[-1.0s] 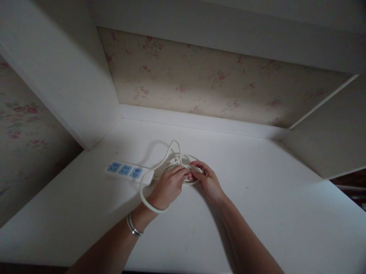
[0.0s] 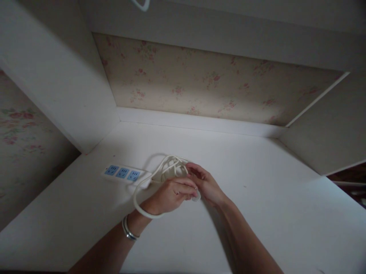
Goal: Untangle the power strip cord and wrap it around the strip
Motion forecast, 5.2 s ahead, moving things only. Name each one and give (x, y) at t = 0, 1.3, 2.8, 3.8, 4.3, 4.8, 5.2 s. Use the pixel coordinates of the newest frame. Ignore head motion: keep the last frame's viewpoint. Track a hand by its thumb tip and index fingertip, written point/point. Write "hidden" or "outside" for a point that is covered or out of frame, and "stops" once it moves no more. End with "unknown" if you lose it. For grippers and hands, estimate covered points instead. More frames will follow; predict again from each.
white power strip with blue sockets and cord: (125, 174) (123, 174) (117, 177) (138, 185) (142, 185) (143, 186) (154, 184)
left hand: (195, 194)/(199, 199) (161, 179)/(169, 166) (156, 162)/(156, 153) (174, 173)/(182, 167) (170, 170)/(173, 161) (167, 168)/(167, 165) (159, 158)/(158, 155)
right hand: (188, 175)/(187, 166) (240, 165)/(243, 157) (224, 166)/(219, 160) (177, 171)/(175, 172) (185, 167)/(181, 170) (184, 167)/(181, 170) (188, 164)/(185, 168)

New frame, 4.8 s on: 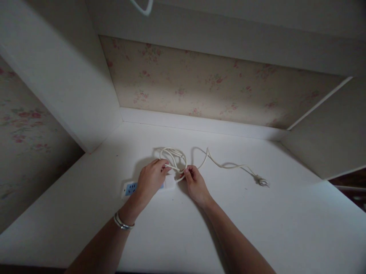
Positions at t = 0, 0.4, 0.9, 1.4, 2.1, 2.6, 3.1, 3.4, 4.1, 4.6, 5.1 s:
white power strip with blue sockets and cord: (145, 186) (156, 185) (158, 186) (163, 185) (163, 185) (166, 187) (164, 189) (163, 189) (163, 193) (162, 194) (166, 192)
left hand: (169, 169)/(169, 165) (161, 159)/(161, 155) (156, 156)/(152, 154) (169, 166)/(171, 168) (172, 171)/(168, 175) (146, 161)/(148, 163) (175, 171)/(175, 175) (148, 157)/(150, 157) (169, 170)/(178, 165) (169, 172)/(175, 164) (160, 169)/(161, 174)
right hand: (186, 168)/(183, 171) (190, 166)/(187, 169) (193, 165)/(190, 168) (190, 167)/(187, 164) (190, 166)/(188, 166) (196, 163)/(193, 165) (194, 165)/(190, 167) (194, 165)/(191, 167) (193, 166)/(188, 169) (192, 167)/(188, 169) (194, 165)/(192, 166)

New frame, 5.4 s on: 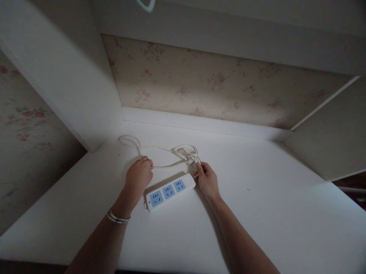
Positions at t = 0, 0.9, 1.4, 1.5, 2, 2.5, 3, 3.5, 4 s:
white power strip with blue sockets and cord: (170, 191) (171, 191) (176, 191) (172, 195) (169, 200) (174, 196) (147, 224) (119, 210) (94, 174)
left hand: (149, 167)/(152, 171) (158, 157)/(161, 159) (144, 150)/(148, 150) (143, 149)/(145, 151) (131, 146)/(135, 148) (150, 152)/(150, 154) (169, 169)/(169, 173) (159, 201)/(169, 191) (144, 179)/(148, 175)
right hand: (199, 163)/(195, 165) (201, 162)/(196, 165) (204, 161)/(199, 165) (200, 162)/(195, 167) (196, 164)/(192, 166) (200, 166)/(198, 164) (189, 175)/(186, 186) (197, 173)/(191, 169) (195, 166)/(191, 163)

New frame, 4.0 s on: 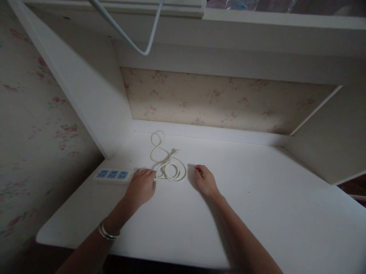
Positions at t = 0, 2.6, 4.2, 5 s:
white power strip with blue sockets and cord: (114, 175) (107, 174) (117, 177) (147, 176)
left hand: (153, 181)/(156, 178) (161, 166)/(162, 166) (123, 185)/(123, 172) (155, 183)/(147, 168)

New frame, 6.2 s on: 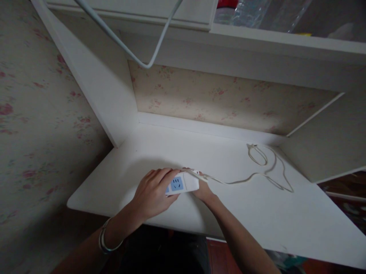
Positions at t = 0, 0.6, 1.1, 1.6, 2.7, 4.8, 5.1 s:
white power strip with blue sockets and cord: (173, 183) (170, 185) (182, 210) (178, 188) (180, 186) (180, 178) (177, 170)
left hand: (175, 189)/(179, 172) (171, 188)/(181, 173) (179, 217)/(194, 204) (176, 195)/(189, 175) (178, 193)/(188, 175) (197, 189)/(186, 159) (187, 174)/(181, 153)

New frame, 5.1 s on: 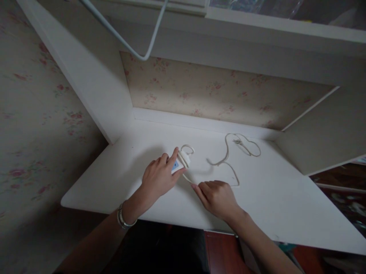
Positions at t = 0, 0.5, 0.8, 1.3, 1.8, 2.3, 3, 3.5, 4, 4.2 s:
white power strip with blue sockets and cord: (173, 165) (186, 188) (191, 197) (180, 174) (177, 162) (189, 194) (182, 180) (176, 161) (178, 167) (182, 173)
left hand: (183, 169)/(177, 149) (190, 198)/(193, 176) (201, 214)/(197, 187) (192, 185)/(185, 154) (179, 168)/(175, 150) (194, 204)/(195, 183) (184, 190)/(186, 174) (186, 169)/(178, 151) (179, 177)/(181, 154) (178, 181)/(185, 164)
right hand: (195, 188)/(202, 194) (191, 164)/(202, 175) (183, 155)/(197, 167) (195, 167)/(199, 182) (191, 183)/(200, 188) (187, 154)/(197, 164) (187, 176)/(186, 179) (189, 193)/(194, 195) (199, 190)/(202, 196) (196, 189)/(197, 194)

